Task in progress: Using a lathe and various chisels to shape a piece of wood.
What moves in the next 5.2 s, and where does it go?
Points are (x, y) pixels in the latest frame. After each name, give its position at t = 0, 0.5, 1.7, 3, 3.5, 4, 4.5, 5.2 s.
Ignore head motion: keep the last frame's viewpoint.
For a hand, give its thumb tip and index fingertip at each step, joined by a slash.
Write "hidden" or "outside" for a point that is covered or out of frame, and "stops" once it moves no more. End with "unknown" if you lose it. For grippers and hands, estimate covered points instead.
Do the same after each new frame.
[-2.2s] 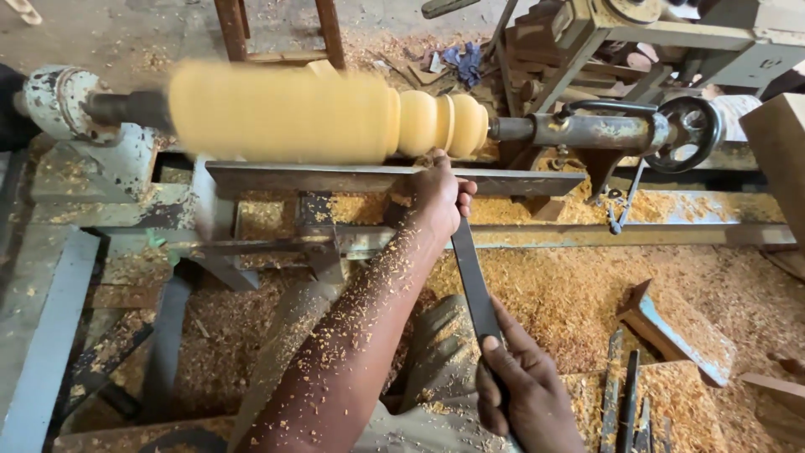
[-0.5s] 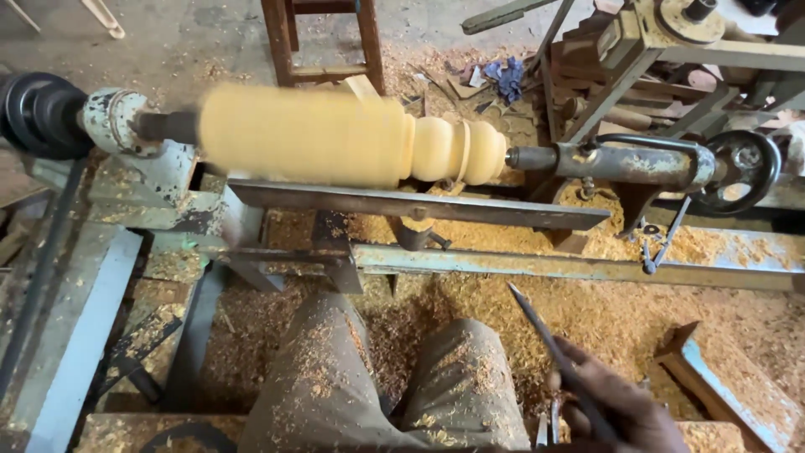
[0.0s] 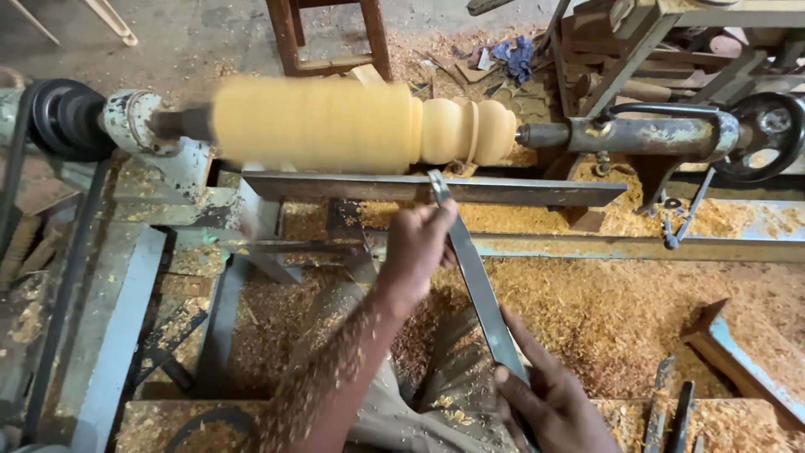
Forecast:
long flat steel chisel: (484, 302) (491, 260) (481, 255) (420, 275) (419, 279) (472, 262) (494, 238) (458, 264)
left hand: (451, 207)/(455, 233) (423, 172)/(436, 199) (418, 163)/(428, 195) (416, 161)/(414, 175) (417, 165)/(414, 184) (427, 168)/(430, 191) (423, 165)/(433, 189) (419, 164)/(420, 190)
right hand: (501, 377)/(508, 324) (530, 333)/(528, 297) (518, 332)/(523, 296) (403, 345)/(433, 303) (405, 348)/(433, 305) (490, 334)/(501, 294) (539, 302)/(534, 262) (469, 328)/(489, 291)

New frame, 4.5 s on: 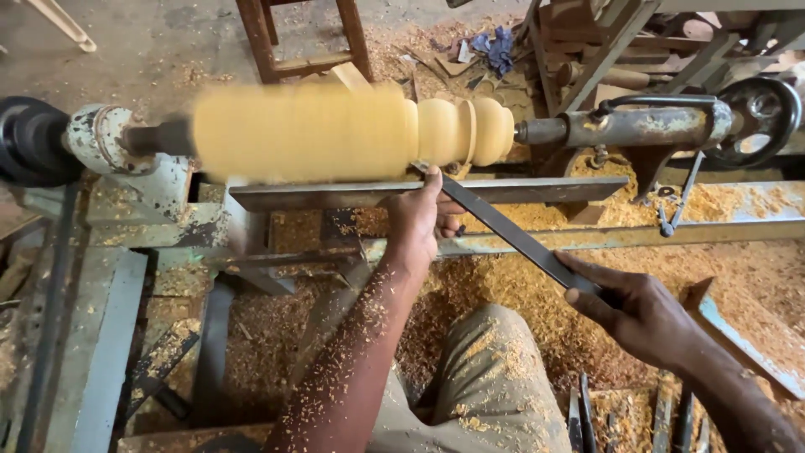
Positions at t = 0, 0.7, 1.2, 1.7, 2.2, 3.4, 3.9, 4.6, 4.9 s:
long flat steel chisel: (518, 239) (480, 272) (422, 306) (352, 274) (338, 272) outside outside (696, 433) (696, 433)
small piece of sandpaper: hidden hidden hidden hidden hidden hidden hidden (560, 222) (545, 241)
left hand: (436, 167)/(447, 191) (432, 166)/(435, 194) (428, 166)/(424, 178) (427, 179)/(422, 204) (423, 187)/(412, 217) (503, 168)/(509, 95) (522, 166)/(538, 129) (566, 246)/(550, 219) (549, 219)/(549, 208)
right hand: (571, 303)/(560, 261) (503, 336)/(518, 294) (431, 326)/(433, 303) (353, 275)/(331, 285) (340, 272)/(311, 278) outside (617, 176)/(619, 156) (584, 251)/(586, 239) (540, 274)/(566, 248)

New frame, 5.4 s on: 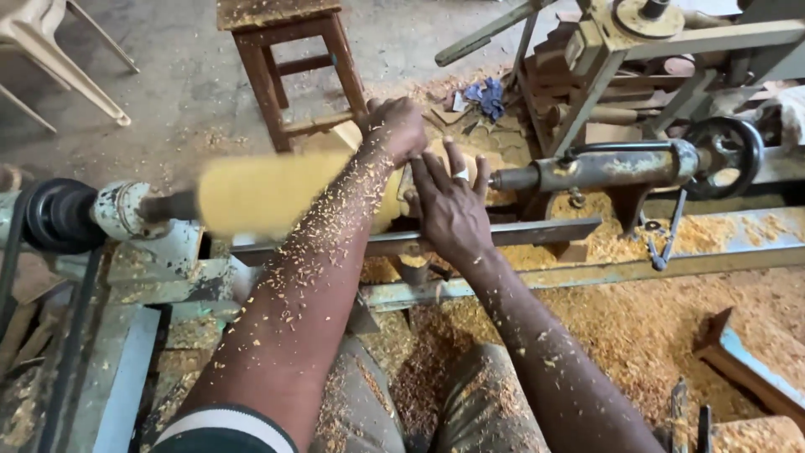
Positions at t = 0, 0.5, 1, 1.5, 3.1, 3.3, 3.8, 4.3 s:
small piece of sandpaper: (407, 184) (412, 185) (404, 184) (412, 197) (414, 153) (422, 161) (442, 183) (463, 205)
left hand: (446, 138)/(444, 139) (424, 148)/(419, 152) (400, 149)/(399, 150) (426, 163)/(428, 129) (401, 146)/(397, 137) (441, 144)/(433, 144) (478, 140)/(460, 134) (460, 175)/(453, 147)
right hand: (415, 195)/(419, 153) (406, 204)/(420, 157) (419, 203)/(407, 175) (403, 209)/(422, 170) (426, 188)/(429, 157) (449, 195)/(456, 175) (461, 213)/(461, 170) (455, 228)/(457, 175)

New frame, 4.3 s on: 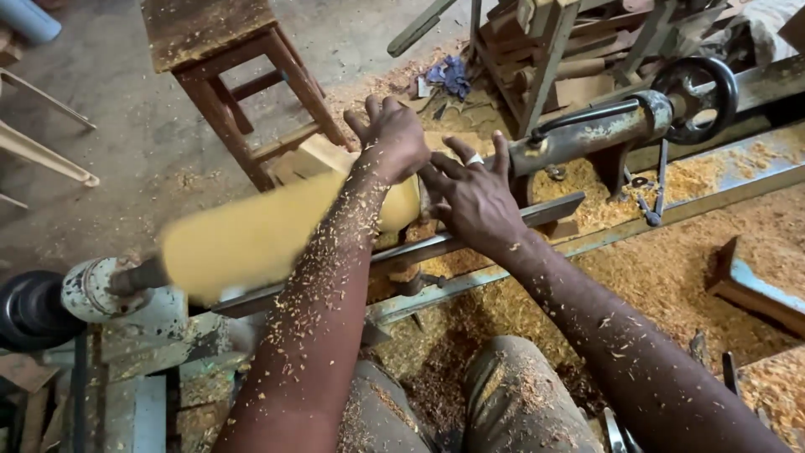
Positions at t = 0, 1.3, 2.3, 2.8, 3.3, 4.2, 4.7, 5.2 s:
small piece of sandpaper: (425, 189) (411, 199) (384, 217) (373, 210) (361, 204) hidden hidden (410, 195)
left hand: (417, 160)/(403, 132) (398, 160)/(388, 136) (384, 163)/(380, 149) (415, 234)/(411, 229) outside outside outside outside
right hand: (421, 214)/(411, 161) (421, 209)/(396, 170) (392, 219)/(394, 182) (383, 221)/(384, 184) (367, 223)/(356, 174) (361, 218)/(367, 174) (398, 222)/(392, 174) (412, 205)/(411, 154)

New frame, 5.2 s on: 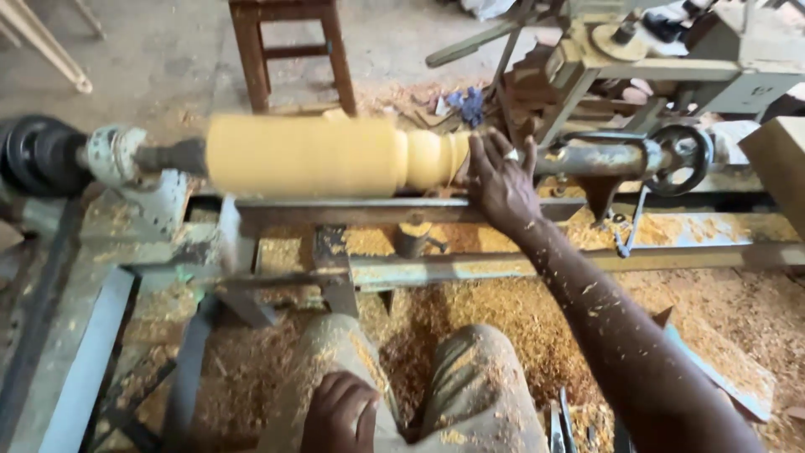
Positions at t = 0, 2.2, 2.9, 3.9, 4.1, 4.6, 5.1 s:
small piece of sandpaper: (463, 170) hidden hidden (504, 197) (516, 219) hidden hidden
left hand: (372, 402)/(371, 399) (415, 330)/(411, 323) (445, 179)/(448, 149) (513, 207)/(505, 175) (506, 217)/(494, 212) (487, 169)/(469, 158) (485, 168)/(472, 162)
right hand: (462, 179)/(475, 135) (483, 187)/(494, 138) (495, 179)/(491, 141) (510, 210)/(519, 177) (494, 221)/(518, 198) (445, 225)/(499, 181) (441, 229)/(497, 173)

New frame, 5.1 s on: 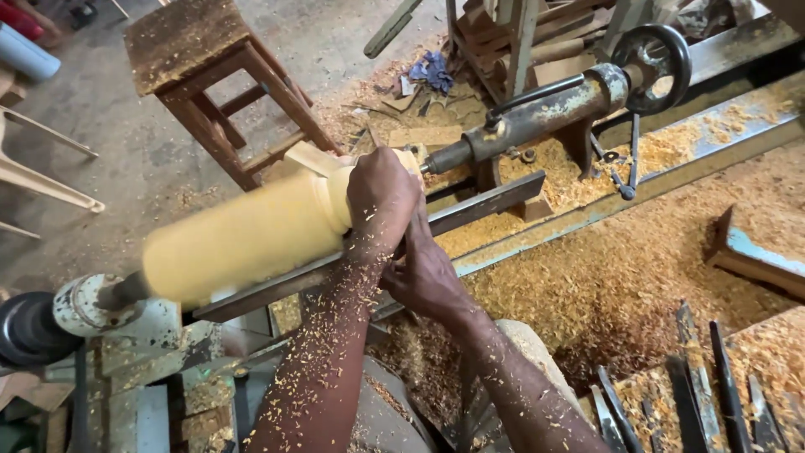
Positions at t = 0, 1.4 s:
left hand: (408, 173)/(392, 171) (371, 192)/(363, 194)
right hand: (372, 270)/(409, 184) (336, 290)/(345, 250)

